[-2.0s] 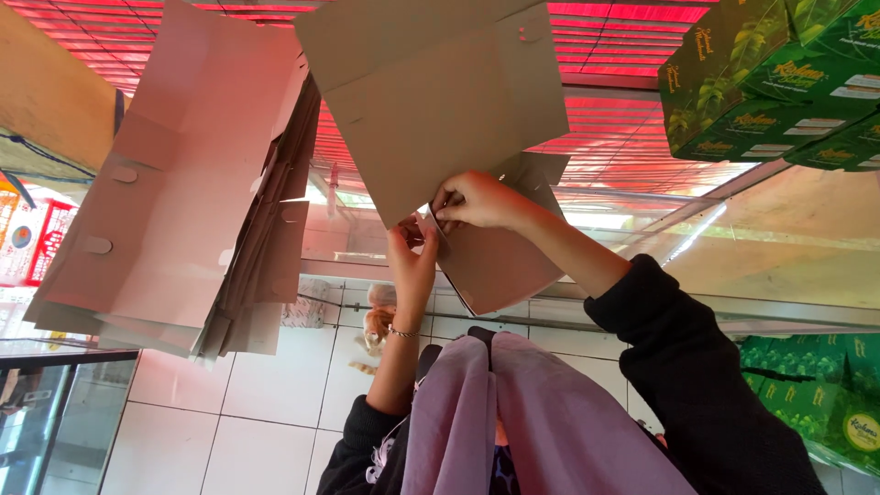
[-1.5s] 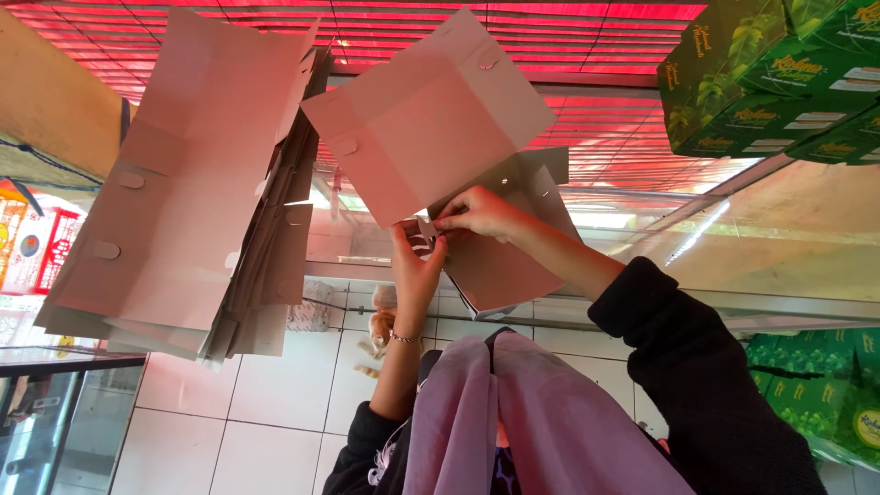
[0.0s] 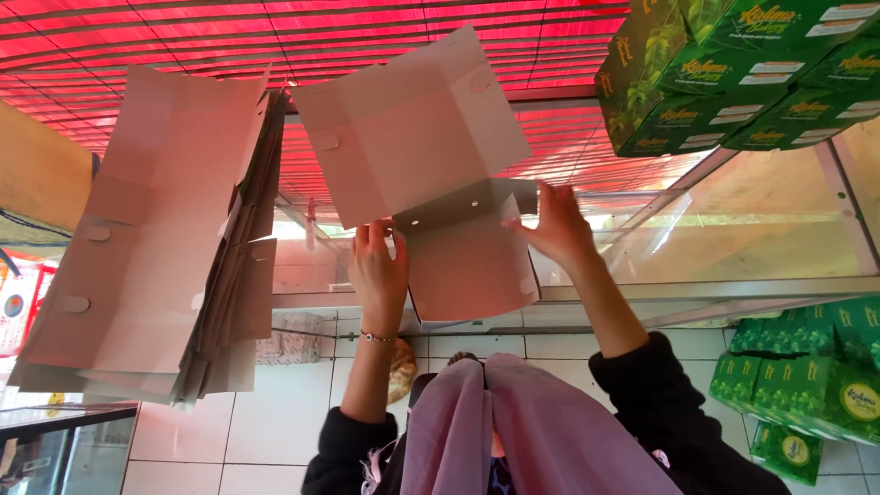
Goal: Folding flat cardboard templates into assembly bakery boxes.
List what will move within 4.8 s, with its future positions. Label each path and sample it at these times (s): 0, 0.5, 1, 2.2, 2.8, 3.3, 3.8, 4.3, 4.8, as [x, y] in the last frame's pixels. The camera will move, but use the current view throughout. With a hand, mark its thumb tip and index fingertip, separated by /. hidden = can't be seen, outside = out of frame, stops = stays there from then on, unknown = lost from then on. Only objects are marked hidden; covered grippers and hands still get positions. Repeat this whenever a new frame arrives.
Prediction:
green cardboard bakery box: [437, 193] [430, 197] [436, 198] [420, 184] [433, 181] [428, 184] [441, 180] [442, 170] [513, 175]
left hand: [396, 231]/[388, 225] [495, 177]/[480, 203] [451, 168]/[448, 182] [474, 219]/[473, 197] [469, 222]/[479, 206] [476, 220]/[478, 207] [406, 181]/[402, 164] [348, 148]/[338, 129] [409, 175]/[410, 154]
right hand: [508, 221]/[540, 175] [512, 231]/[508, 200] [530, 221]/[526, 201] [487, 221]/[486, 214] [482, 221]/[502, 206] [486, 216]/[495, 210] [502, 207]/[510, 204] [507, 189]/[523, 188] [414, 115]/[410, 64]

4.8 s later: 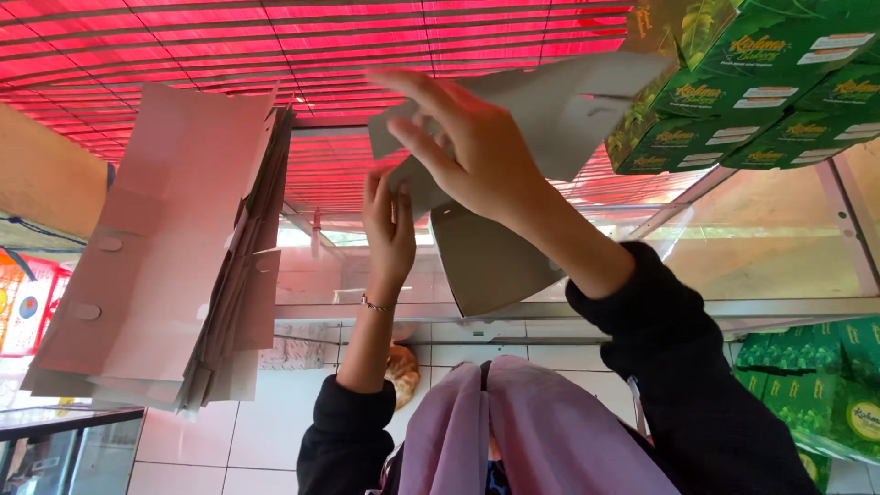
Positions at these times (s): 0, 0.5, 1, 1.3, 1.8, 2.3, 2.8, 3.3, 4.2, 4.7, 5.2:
green cardboard bakery box: [502, 186] [473, 193] [500, 191] [500, 186] [491, 185] [485, 185] [430, 203] [410, 216] [402, 210] [399, 212] [406, 226]
left hand: [399, 184]/[401, 163] [391, 199]/[385, 194] [426, 202]/[420, 198] [438, 205]/[432, 202] [446, 214]/[422, 190] [415, 209]/[405, 192] [345, 188]/[327, 182] [461, 247]/[426, 201] [421, 234]/[410, 227] [436, 242]/[424, 224] [447, 229]/[449, 212]
right hand: [398, 128]/[394, 80] [433, 185]/[452, 155] [452, 215]/[457, 198] [459, 216]/[467, 202] [453, 200]/[450, 182] [436, 192]/[428, 173] [539, 218]/[575, 181] [466, 273]/[462, 208] [461, 236]/[467, 223] [455, 240]/[458, 228] [473, 227]/[479, 222]

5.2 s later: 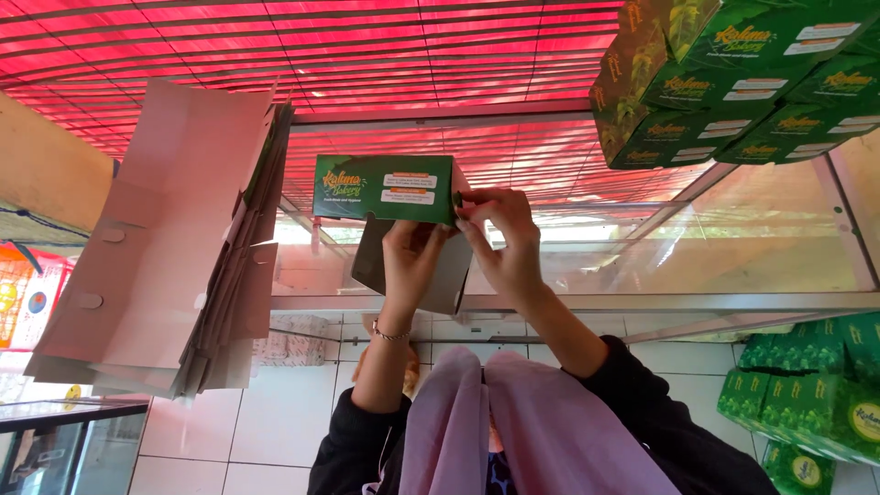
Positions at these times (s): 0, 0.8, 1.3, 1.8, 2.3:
green cardboard bakery box: [399, 220] [423, 208] [452, 198] [451, 203] [451, 239]
left hand: [440, 224]/[442, 207] [463, 229]/[472, 209] [375, 217]/[341, 178] [404, 235]/[374, 180] [386, 254]/[389, 208]
right hand: [465, 221]/[470, 215] [485, 199]/[501, 187] [494, 167]/[514, 135] [504, 176]/[501, 152] [500, 220]/[485, 178]

